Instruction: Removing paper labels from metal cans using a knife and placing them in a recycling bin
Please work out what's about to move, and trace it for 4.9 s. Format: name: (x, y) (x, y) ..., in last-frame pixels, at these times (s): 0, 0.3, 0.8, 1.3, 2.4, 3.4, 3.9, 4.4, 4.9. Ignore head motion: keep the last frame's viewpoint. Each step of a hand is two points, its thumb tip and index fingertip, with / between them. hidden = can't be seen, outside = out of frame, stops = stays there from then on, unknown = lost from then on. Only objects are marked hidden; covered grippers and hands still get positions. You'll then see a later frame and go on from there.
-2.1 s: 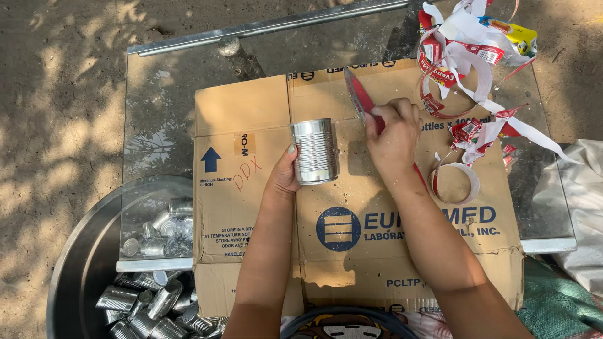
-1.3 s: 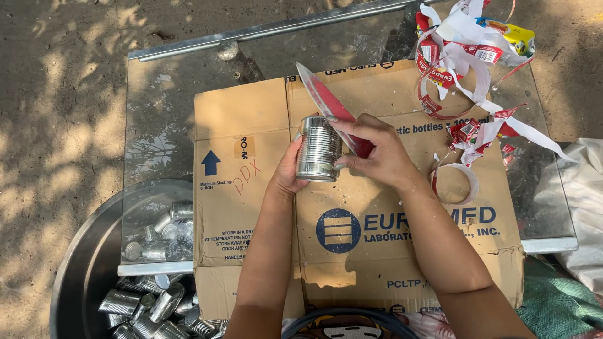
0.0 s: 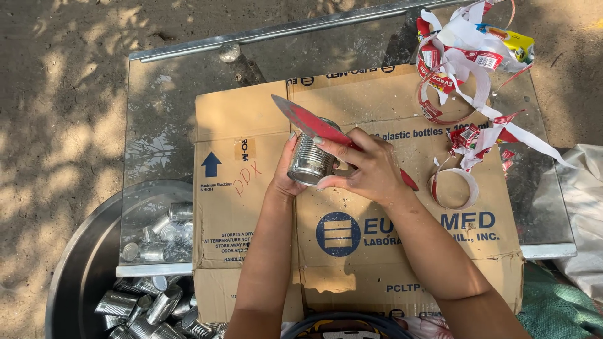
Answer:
red kitchen knife: (343, 143) (341, 146) (339, 147) (337, 150) (335, 151) (332, 156) (335, 157) (338, 150) (339, 150)
left hand: (292, 133)/(324, 136) (294, 138)/(313, 139) (298, 134)/(313, 141) (301, 139)/(311, 146) (297, 143)/(311, 145) (299, 142)/(307, 147) (303, 145)/(314, 122) (300, 141)/(313, 144) (307, 144)/(321, 139)
right hand: (316, 189)/(316, 142) (315, 186)/(313, 144) (315, 178)/(311, 148) (313, 179)/(308, 152) (312, 184)/(307, 154) (314, 179)/(304, 160) (315, 177)/(307, 161) (313, 181)/(308, 150) (318, 179)/(310, 155)

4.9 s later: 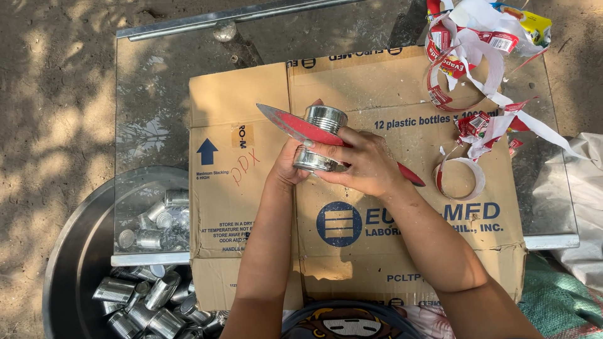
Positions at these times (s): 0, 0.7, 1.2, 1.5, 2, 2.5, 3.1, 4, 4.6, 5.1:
left hand: (306, 135)/(320, 130) (308, 130)/(332, 120) (304, 131)/(327, 124) (308, 135)/(329, 127) (311, 130)/(329, 117) (310, 138)/(320, 125) (310, 139)/(319, 136) (311, 136)/(322, 131) (275, 158)/(286, 156) (264, 163)/(278, 163)

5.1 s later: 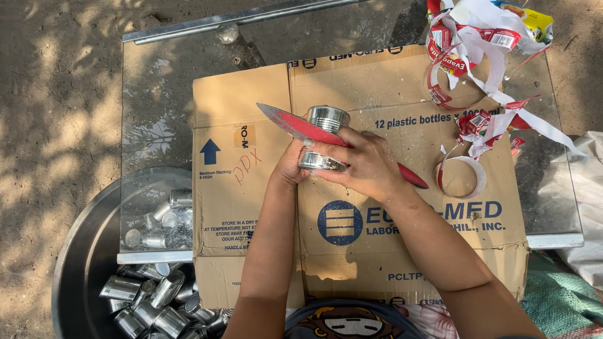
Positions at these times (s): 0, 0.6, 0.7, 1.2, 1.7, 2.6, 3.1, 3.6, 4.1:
bare ribbed silver tin can: (324, 139) (323, 140) (323, 139) (323, 139) (323, 139) (319, 138) (316, 139) (315, 131) (310, 129)
red kitchen knife: (341, 143) (340, 150) (339, 145) (340, 142) (341, 144) (338, 143) (338, 141) (385, 118) (394, 133)
left hand: (266, 163)/(280, 164) (302, 131)/(317, 135) (302, 132)/(317, 136) (304, 132)/(316, 134) (308, 138)/(316, 120) (301, 135)/(316, 126) (293, 130)/(312, 127) (298, 137)/(318, 111) (296, 146)/(299, 100)
right hand: (319, 172)/(311, 145) (316, 175)/(306, 153) (315, 173)/(308, 147) (316, 173)/(312, 143) (317, 172)/(310, 148) (342, 154)/(311, 136) (338, 149)/(309, 139) (389, 126)/(387, 82) (314, 164)/(334, 108)

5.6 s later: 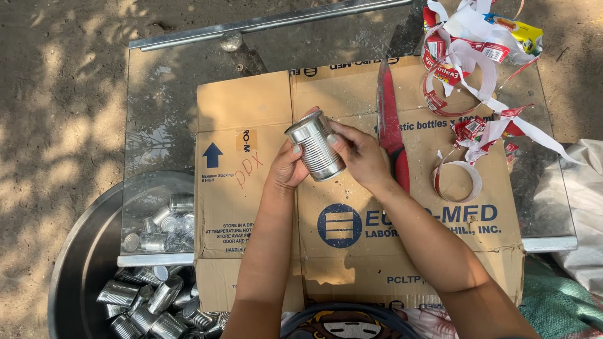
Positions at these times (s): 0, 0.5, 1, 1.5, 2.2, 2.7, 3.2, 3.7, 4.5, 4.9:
bare ribbed silver tin can: (316, 146) (326, 149) (325, 149) (316, 147) (326, 145) (326, 149) (328, 146) (329, 144) (321, 140) (330, 144)
left hand: (305, 146)/(315, 114) (318, 152)/(324, 120) (307, 145)/(318, 126) (300, 146)/(315, 128) (306, 135)/(322, 124) (305, 135)/(325, 131) (301, 135)/(323, 130) (312, 138)/(325, 121) (296, 138)/(316, 126) (308, 140)/(322, 128)
right hand: (329, 137)/(327, 125) (337, 131)/(338, 107) (330, 139)/(342, 101) (343, 136)/(338, 112) (326, 151)/(329, 138) (325, 155)/(306, 146) (361, 132)/(357, 144) (321, 164)/(304, 145) (363, 126)/(357, 122) (325, 176)/(311, 149)

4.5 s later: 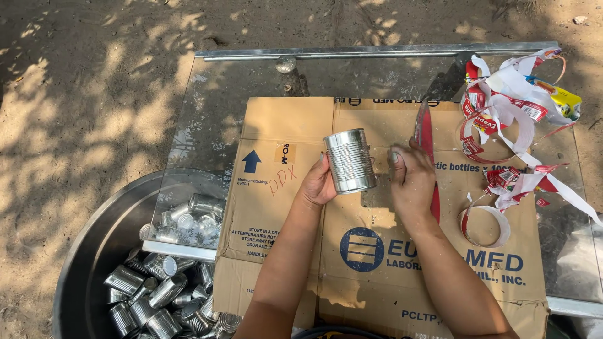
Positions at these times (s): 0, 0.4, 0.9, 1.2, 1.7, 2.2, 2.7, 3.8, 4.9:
bare ribbed silver tin can: (350, 161) (358, 166) (346, 162) (346, 160) (344, 163) (350, 160) (345, 167) (235, 282) (227, 314)
left hand: (327, 156)/(347, 148) (334, 161)/(349, 152) (322, 159)/(338, 149) (323, 157)/(339, 147) (325, 164)/(338, 153) (327, 145)/(351, 144) (319, 159)/(324, 149) (228, 304)/(220, 286) (225, 329)/(222, 324)
right hand: (394, 154)/(388, 149) (355, 192)/(345, 165) (375, 163)/(368, 138) (371, 164)/(361, 132) (352, 179)/(347, 148) (374, 161)/(374, 144) (370, 174)/(361, 152) (250, 287)/(244, 265) (229, 321)/(235, 299)

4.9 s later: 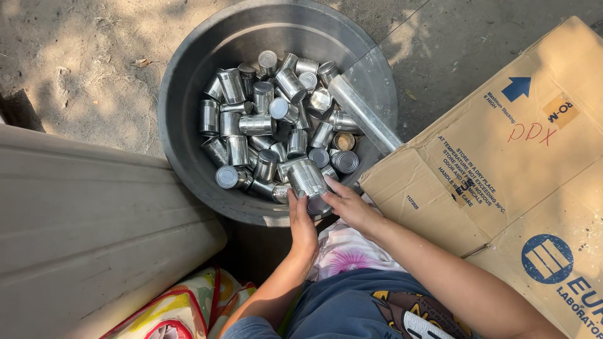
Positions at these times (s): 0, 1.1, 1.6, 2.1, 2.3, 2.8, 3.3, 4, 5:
bare ribbed silver tin can: (309, 184) (336, 107) stops
shiny ribbed tin can: (237, 150) (237, 150) (237, 150) (237, 150) (237, 150) (237, 150) (270, 136) (288, 143) (288, 143)
left hand: (305, 194)/(289, 186) (495, 278)/(527, 244) (578, 166)/(576, 159) (515, 119)/(483, 84) (487, 167)/(452, 127) (314, 185)/(311, 172) (291, 158)/(271, 146) (300, 163)/(283, 165) (318, 182)/(306, 181)
right hand: (321, 192)/(323, 178) (477, 113)/(453, 94) outside outside/(601, 48) (441, 50)/(422, 32) (337, 186)/(340, 164) (357, 169)/(362, 163) (341, 199)/(338, 186) (343, 199)/(340, 188)

